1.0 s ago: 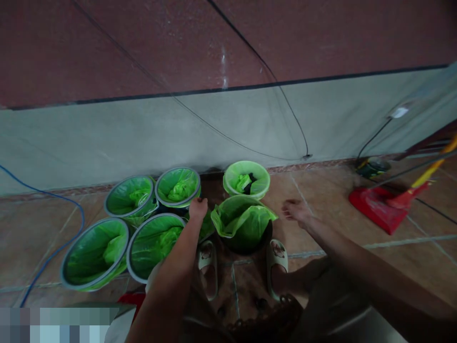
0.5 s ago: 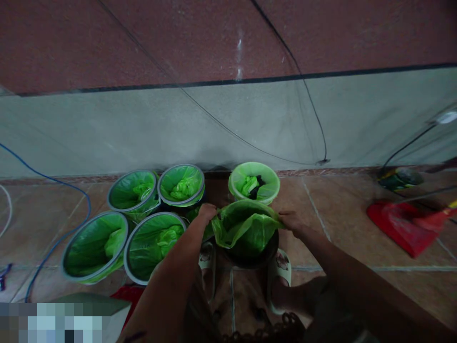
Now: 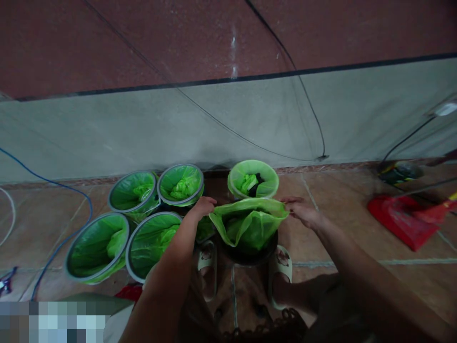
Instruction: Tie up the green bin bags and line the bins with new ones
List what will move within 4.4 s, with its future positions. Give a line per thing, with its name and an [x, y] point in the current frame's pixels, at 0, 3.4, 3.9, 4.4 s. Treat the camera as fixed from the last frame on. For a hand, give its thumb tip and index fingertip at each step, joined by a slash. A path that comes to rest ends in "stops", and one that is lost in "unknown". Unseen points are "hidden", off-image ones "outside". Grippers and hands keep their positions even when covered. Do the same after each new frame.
right hand: [283, 210]/[276, 203] [273, 221]/[275, 223] [273, 226]/[273, 221] [281, 227]/[278, 224]

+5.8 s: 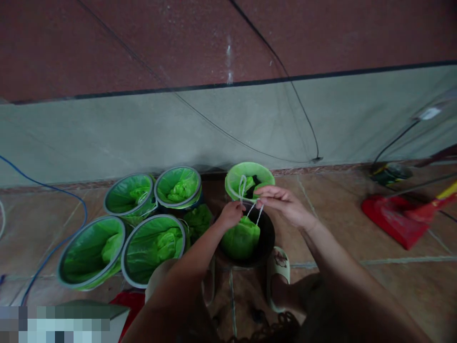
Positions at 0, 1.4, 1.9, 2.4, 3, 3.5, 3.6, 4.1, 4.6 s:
left hand: [239, 204]/[246, 210] [239, 205]/[243, 211] [247, 218]/[255, 215] [245, 208]/[247, 212] [234, 209]/[234, 216] [249, 215]/[248, 213] [249, 213]/[249, 216] [247, 209]/[250, 212] [243, 213]/[244, 211]
right hand: [264, 195]/[259, 190] [262, 206]/[258, 204] [245, 217]/[245, 220] [246, 209]/[245, 213] [257, 211]/[261, 219] [245, 207]/[252, 216] [245, 203]/[249, 213] [249, 196]/[243, 210] [248, 204]/[247, 213]

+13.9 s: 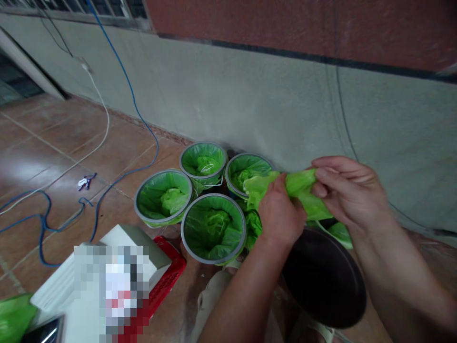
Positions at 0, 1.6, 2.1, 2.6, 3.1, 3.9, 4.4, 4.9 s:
new green bin bag: [275, 193] [261, 181] [311, 265] outside outside hidden hidden outside
left hand: [296, 199]/[292, 177] [237, 165]/[244, 164] unknown
right hand: [317, 169]/[316, 161] [272, 206]/[255, 205] outside outside unknown

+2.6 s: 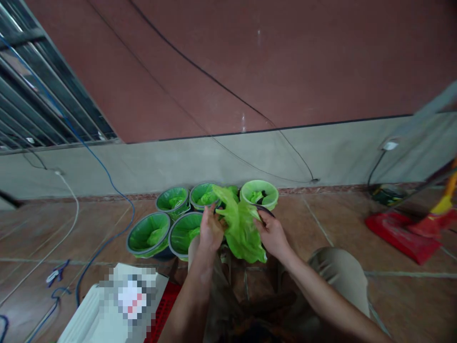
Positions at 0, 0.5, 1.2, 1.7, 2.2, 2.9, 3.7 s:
new green bin bag: [241, 227] [263, 243] [265, 230] [255, 217] [254, 231] [254, 243] [288, 202]
left hand: [210, 207]/[219, 204] [226, 217]/[227, 214] [215, 207]/[214, 204] [241, 234]/[238, 223] [228, 225]/[229, 220] [210, 221]/[213, 216] [209, 208]/[209, 210]
right hand: [253, 220]/[247, 217] [291, 206]/[285, 213] [298, 211]/[288, 216] [237, 256]/[229, 234] [257, 245]/[258, 232] [274, 243]/[269, 241] [349, 217]/[340, 204]

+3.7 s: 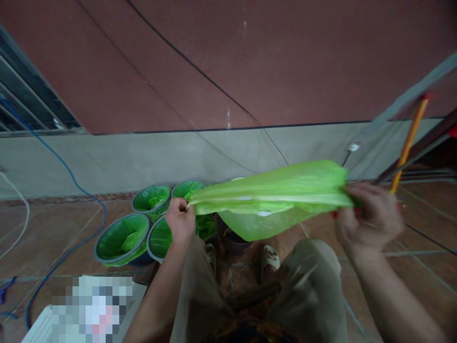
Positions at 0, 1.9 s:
new green bin bag: [271, 199] [233, 249]
left hand: [191, 208]/[191, 210] [186, 236]/[189, 239]
right hand: [325, 211]/[318, 199] [181, 303]/[184, 318]

